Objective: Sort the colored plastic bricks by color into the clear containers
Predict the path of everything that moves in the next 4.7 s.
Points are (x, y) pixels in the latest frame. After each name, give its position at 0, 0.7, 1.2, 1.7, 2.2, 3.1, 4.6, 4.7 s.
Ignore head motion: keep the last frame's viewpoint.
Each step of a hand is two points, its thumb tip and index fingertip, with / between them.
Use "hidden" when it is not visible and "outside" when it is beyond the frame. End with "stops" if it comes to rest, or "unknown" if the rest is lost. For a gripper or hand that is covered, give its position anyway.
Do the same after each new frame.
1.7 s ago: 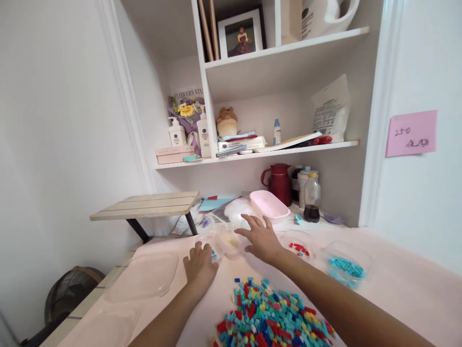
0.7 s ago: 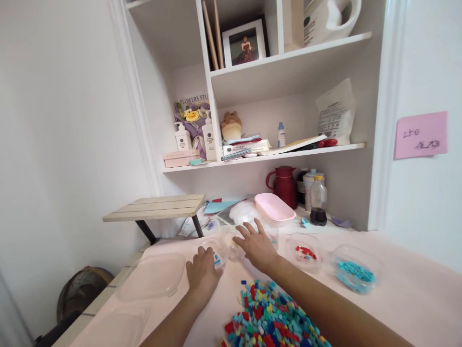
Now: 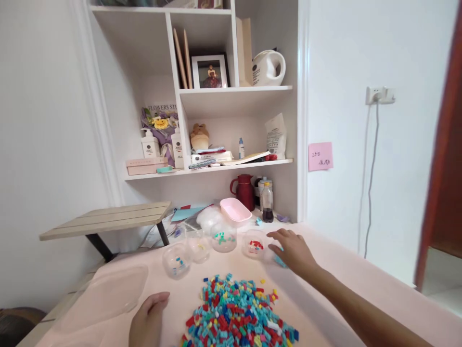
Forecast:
clear container with turquoise bricks: (280, 258) (280, 258) (279, 251) (273, 244) (279, 246) stops
pile of mixed colored bricks: (237, 315) (237, 315) (237, 315) (237, 315) (238, 323) outside outside outside
right hand: (273, 244)/(269, 238) (254, 235)/(253, 229) (287, 259)/(286, 255) (276, 250)/(276, 247) (222, 276)/(213, 264) (218, 323)/(202, 317) (275, 277)/(267, 277) (276, 276)/(269, 277)

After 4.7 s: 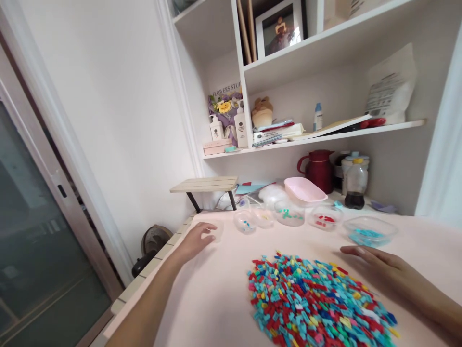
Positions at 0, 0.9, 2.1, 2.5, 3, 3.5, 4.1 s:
clear rectangular lid: hidden (193, 256) (306, 234) (364, 216) (335, 234) (327, 236) (329, 236)
left hand: (217, 237)/(218, 230) (189, 275)/(199, 244) (283, 217)/(282, 217) (280, 218)/(278, 217) (245, 230)/(244, 229) (255, 238)/(253, 236) (251, 238)/(251, 237)
right hand: (357, 252)/(345, 253) (357, 252)/(349, 253) (347, 245)/(329, 228) (408, 227)/(404, 219) (370, 239)/(364, 237) (355, 251)/(346, 252) (365, 254)/(351, 250)

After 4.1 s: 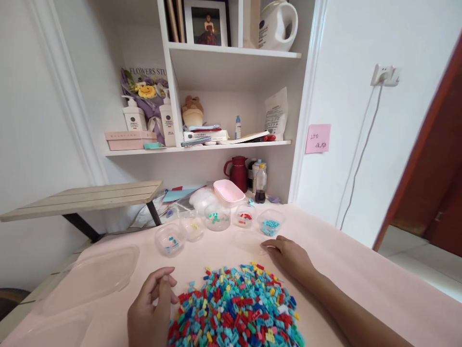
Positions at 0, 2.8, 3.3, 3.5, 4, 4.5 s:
small clear lid: hidden outside outside outside (172, 254) (205, 253)
left hand: (169, 278)/(171, 273) outside outside outside (157, 268)/(161, 256) (193, 258)/(204, 251)

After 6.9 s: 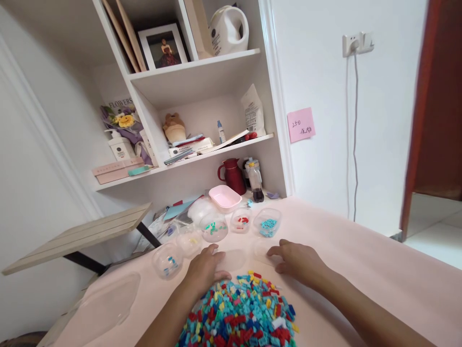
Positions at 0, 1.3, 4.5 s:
left hand: (230, 280)/(227, 257) (230, 265)/(229, 266) (133, 326)/(137, 333)
right hand: (284, 269)/(270, 257) (292, 266)/(275, 254) (265, 248)/(259, 243)

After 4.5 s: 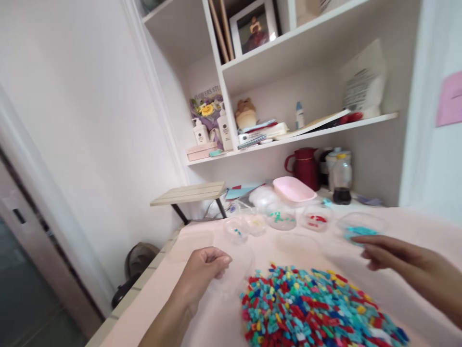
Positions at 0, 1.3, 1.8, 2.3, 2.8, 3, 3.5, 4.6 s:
clear oblong lid: (234, 270) (353, 288) (355, 268) (255, 226) (258, 246) (270, 256) (256, 249) (251, 250)
left hand: (230, 258)/(230, 264) (337, 271)/(342, 268) (336, 262)/(327, 259) (241, 222)/(239, 220) (246, 246)/(246, 242) (254, 257)/(256, 254) (242, 243)/(243, 241) (238, 242)/(240, 247)
right hand: (365, 249)/(352, 242) (379, 237)/(363, 247) (379, 237)/(371, 242) (388, 236)/(377, 229) (383, 239)/(370, 238) (384, 238)/(373, 237) (383, 239)/(370, 239) (360, 245)/(351, 249)

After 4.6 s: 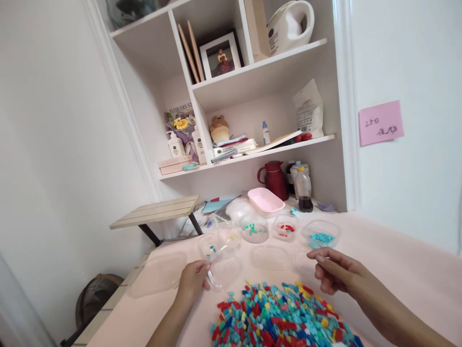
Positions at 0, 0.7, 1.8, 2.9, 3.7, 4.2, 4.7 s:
left hand: (211, 264)/(213, 269) (213, 275)/(216, 268) (216, 280)/(216, 272) (214, 286)/(214, 273) (209, 275)/(212, 270) (201, 268)/(204, 273) (209, 273)/(212, 275)
right hand: (317, 256)/(311, 261) (316, 255)/(309, 262) (327, 254)/(321, 256) (267, 271)/(255, 263) (304, 233)/(296, 229) (373, 272)/(368, 271) (365, 284)/(357, 278)

